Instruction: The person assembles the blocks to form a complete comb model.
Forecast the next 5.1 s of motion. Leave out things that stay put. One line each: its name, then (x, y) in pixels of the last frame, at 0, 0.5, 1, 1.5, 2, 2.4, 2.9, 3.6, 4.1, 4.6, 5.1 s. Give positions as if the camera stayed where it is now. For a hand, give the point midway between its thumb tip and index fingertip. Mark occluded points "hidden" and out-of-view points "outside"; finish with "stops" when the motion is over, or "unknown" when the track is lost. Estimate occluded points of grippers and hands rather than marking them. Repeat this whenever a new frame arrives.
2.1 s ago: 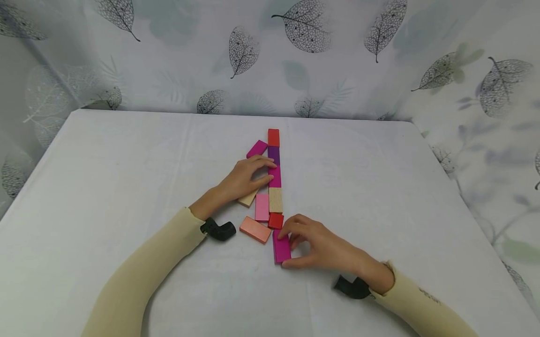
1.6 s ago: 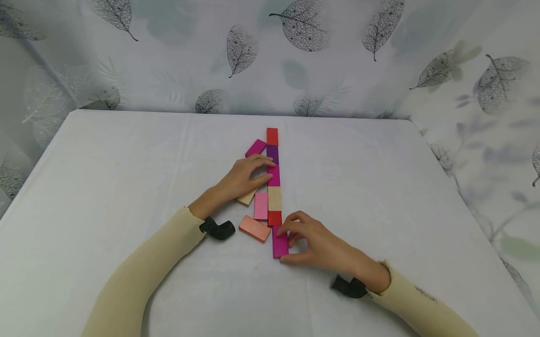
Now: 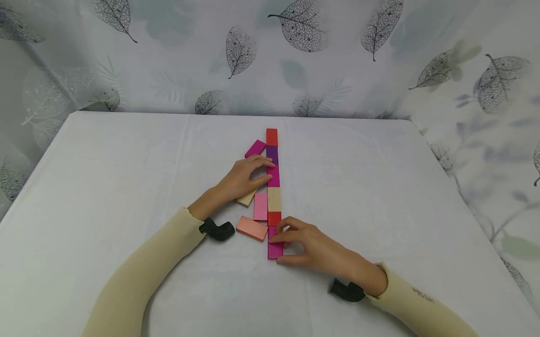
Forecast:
orange rectangular block: (252, 228) (252, 228) (252, 228) (252, 228) (251, 230) (251, 230) (252, 231) (262, 215) (278, 194) (294, 178) (299, 169)
right hand: (275, 254) (274, 250) (263, 234) (256, 236) (256, 238) (256, 238) (256, 237) (267, 218) (283, 197) (298, 181) (304, 172)

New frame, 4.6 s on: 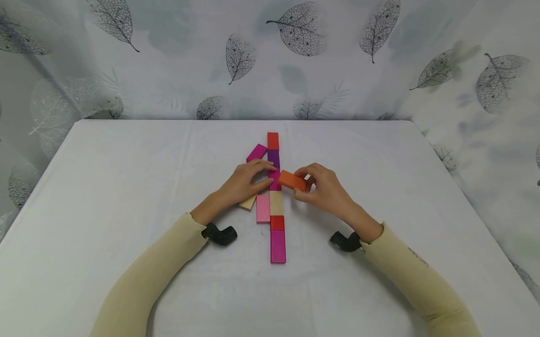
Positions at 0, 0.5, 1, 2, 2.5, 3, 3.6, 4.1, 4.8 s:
orange rectangular block: (294, 182) (299, 172) (299, 164) (296, 147) (293, 143) (290, 140) stops
right hand: (298, 184) (305, 175) (303, 165) (300, 149) (297, 143) (296, 139) (294, 138) (293, 138) (298, 141)

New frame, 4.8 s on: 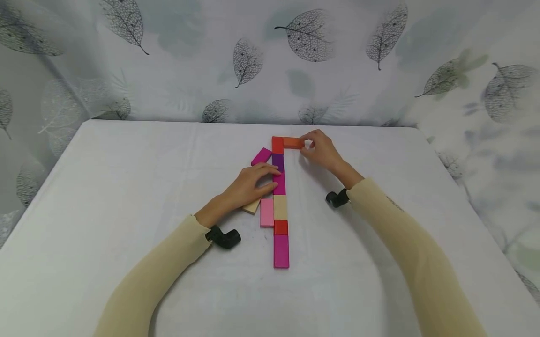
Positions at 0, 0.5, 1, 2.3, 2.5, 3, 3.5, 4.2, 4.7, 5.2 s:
light pink rectangular block: (267, 213) (267, 213) (267, 213) (267, 213) (267, 213) (267, 212) (269, 210) (283, 192) (292, 185) (299, 180)
right hand: (303, 145) (298, 159) (295, 169) (270, 211) (270, 215) (269, 215) (271, 211) (286, 195) (294, 188) (301, 182)

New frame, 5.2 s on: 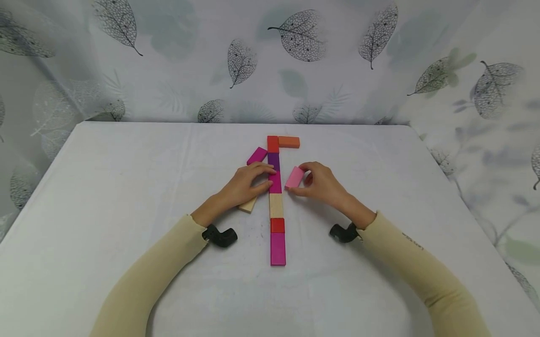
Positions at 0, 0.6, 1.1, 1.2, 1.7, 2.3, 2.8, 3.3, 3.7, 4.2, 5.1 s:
light pink rectangular block: (294, 179) (295, 181) (293, 181) (293, 179) (293, 173) stops
right hand: (296, 181) (297, 181) (297, 180) (297, 179) (297, 174) (295, 170) (295, 169) (294, 169) (294, 166) (280, 161) (261, 157)

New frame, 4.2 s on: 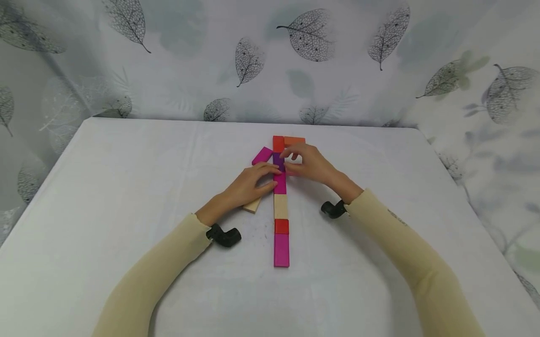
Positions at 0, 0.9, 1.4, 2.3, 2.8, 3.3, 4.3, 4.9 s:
magenta rectangular block: (262, 156) (262, 156) (261, 157) (260, 156) (261, 153) (268, 154) (287, 162) (295, 172)
right hand: (286, 162) (267, 157) (265, 158) (263, 156) (265, 153) (271, 155) (290, 165) (298, 174)

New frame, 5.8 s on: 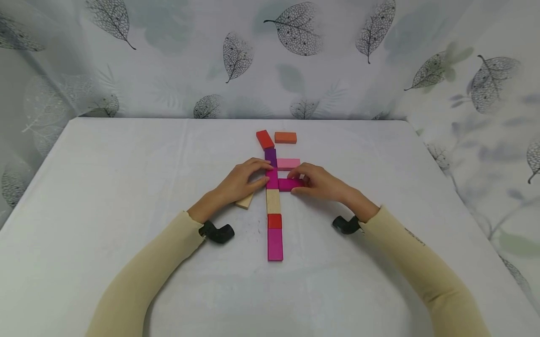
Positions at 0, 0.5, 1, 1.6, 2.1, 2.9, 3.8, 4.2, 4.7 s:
right hand: (293, 186) (291, 181) (289, 165) (278, 150) (273, 141) (267, 138) (268, 141) stops

